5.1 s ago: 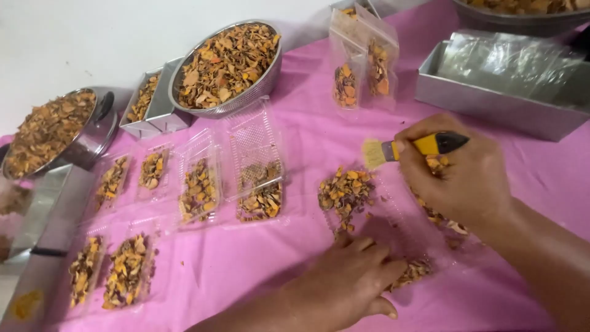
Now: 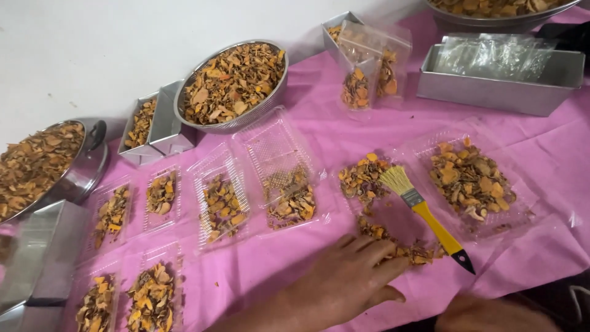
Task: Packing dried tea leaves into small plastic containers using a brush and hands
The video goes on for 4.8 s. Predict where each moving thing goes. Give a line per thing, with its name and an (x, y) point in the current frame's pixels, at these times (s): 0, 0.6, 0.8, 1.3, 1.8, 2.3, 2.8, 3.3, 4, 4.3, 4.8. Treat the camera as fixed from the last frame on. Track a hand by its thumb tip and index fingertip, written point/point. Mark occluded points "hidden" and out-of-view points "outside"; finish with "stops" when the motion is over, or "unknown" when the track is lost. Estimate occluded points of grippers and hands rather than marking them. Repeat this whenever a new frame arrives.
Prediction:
yellow-handled paintbrush: (428, 218) (407, 227) (407, 227) (407, 227) (407, 227) (407, 227) (407, 227) (407, 227) (434, 217) (426, 205) (425, 209)
left hand: (403, 299)/(401, 266) (372, 279)/(363, 278) (346, 272)/(361, 269) (367, 277)/(365, 266) (374, 297)/(369, 272) (372, 292)/(373, 279) (377, 289)/(375, 280) (390, 288)/(408, 281) (365, 189)/(380, 175) (351, 186)/(373, 160) (353, 185)/(376, 157)

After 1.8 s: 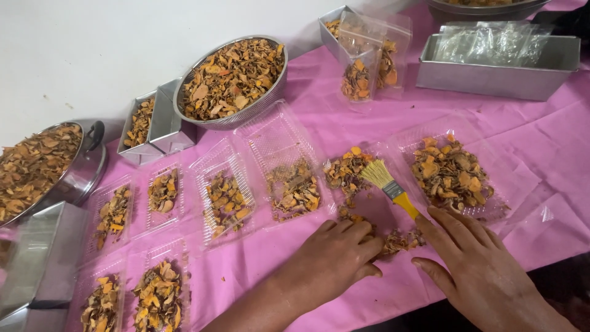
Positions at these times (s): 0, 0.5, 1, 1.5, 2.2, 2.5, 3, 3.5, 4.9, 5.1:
yellow-handled paintbrush: (410, 209) (410, 209) (410, 209) (410, 209) (435, 197) (427, 185) (426, 189) (426, 191) (429, 137) (436, 127)
left hand: (380, 277)/(374, 253) (378, 272)/(378, 259) (383, 268)/(381, 260) (395, 267)/(413, 260) (367, 172)/(382, 158) (353, 172)/(374, 145) (354, 171)/(376, 142) (360, 174)/(376, 139) (367, 179)/(357, 141) (361, 171)/(356, 138)
right hand: (417, 264)/(417, 218) (416, 264)/(416, 217) (424, 258)/(421, 218) (466, 256)/(457, 217) (448, 219)/(426, 207) (441, 201)/(427, 207) (458, 199)/(450, 217) (446, 193)/(436, 213) (436, 157)/(412, 147) (433, 138)/(418, 143)

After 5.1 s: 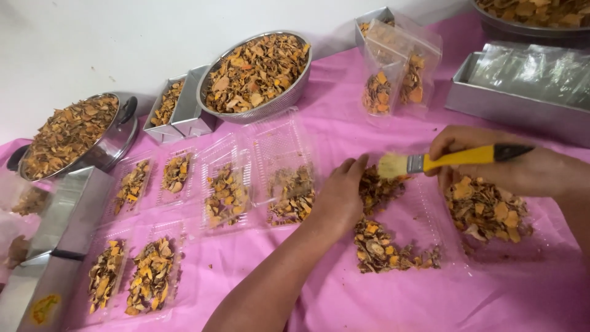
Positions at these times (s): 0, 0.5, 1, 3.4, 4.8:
yellow-handled paintbrush: (452, 160) (444, 164) (459, 145) (419, 239) (451, 225)
left hand: (366, 189)/(368, 154) (373, 189)/(371, 157) (368, 226)/(387, 231) (376, 249)/(415, 253) (407, 266)/(407, 262)
right hand: (447, 170)/(430, 172) (437, 184)/(424, 173) (444, 149)/(440, 151) unknown

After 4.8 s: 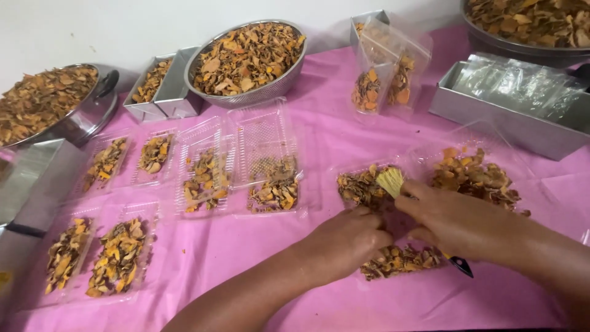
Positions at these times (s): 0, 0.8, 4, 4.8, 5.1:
yellow-handled paintbrush: (424, 219) (438, 188) (402, 208) stops
left hand: (380, 258)/(381, 254) (371, 196)/(370, 192) (360, 175)/(362, 164) (369, 179)/(369, 173) (355, 171)/(355, 165)
right hand: (410, 237)/(406, 229) (436, 175)/(408, 177) (541, 277)/(502, 257) (404, 183)/(385, 180) (419, 203)/(391, 215)

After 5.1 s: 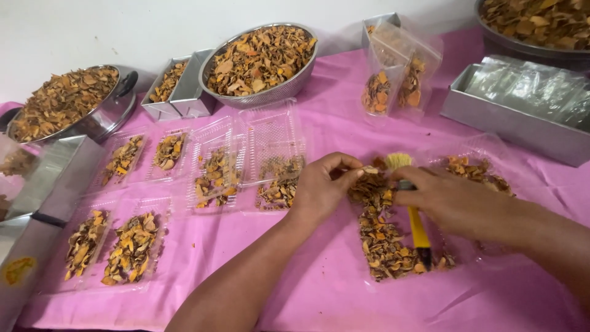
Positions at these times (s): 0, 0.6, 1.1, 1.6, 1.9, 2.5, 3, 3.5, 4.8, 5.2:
yellow-handled paintbrush: (413, 212) (457, 149) (421, 172) (461, 139) (433, 163) (436, 167) (428, 176) (422, 187) (455, 186) (452, 182)
left hand: (363, 175)/(363, 169) (367, 177)/(368, 173) (364, 176)/(366, 173) (361, 181)/(371, 179) (357, 183)/(374, 179) (366, 197)/(372, 191) (363, 234)/(350, 241) (363, 231)/(347, 244) (360, 183)/(358, 161) (358, 177)/(348, 157)
right hand: (428, 209)/(399, 220) (430, 165)/(418, 158) (401, 190)/(395, 189) (432, 151)/(429, 152) (410, 177)/(406, 175) (408, 179)/(402, 177) (404, 189)/(400, 178) (400, 206)/(394, 193) (419, 193)/(411, 183) (418, 183)/(416, 170)

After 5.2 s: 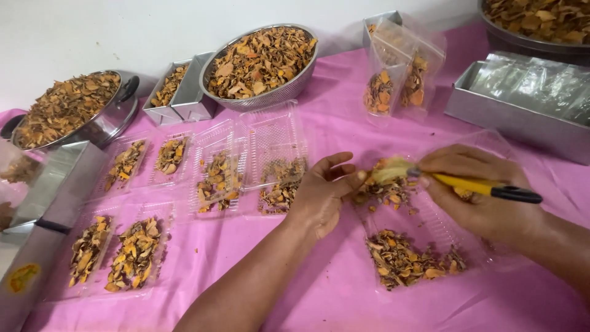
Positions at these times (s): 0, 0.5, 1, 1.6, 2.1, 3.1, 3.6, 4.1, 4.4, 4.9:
yellow-handled paintbrush: (454, 182) (437, 203) (431, 213) (462, 174) (450, 183) (456, 190) (490, 161) (492, 187) (495, 172) (474, 201)
left hand: (358, 178)/(349, 158) (402, 206)/(386, 159) (398, 196)/(407, 198) (376, 185)/(378, 182) (376, 209)/(386, 194) (389, 249)/(415, 250) (400, 247)/(419, 233) (398, 234)/(409, 212) (393, 228)/(407, 203) (378, 204)/(389, 183)
right hand: (419, 183)/(418, 170) (406, 208)/(396, 185) (420, 196)/(409, 189) (428, 173)/(421, 158) (420, 184)/(414, 166) (423, 189)/(416, 171) (459, 162)/(440, 154) (459, 195)/(439, 185) (450, 185)/(436, 184) (432, 198)/(419, 197)

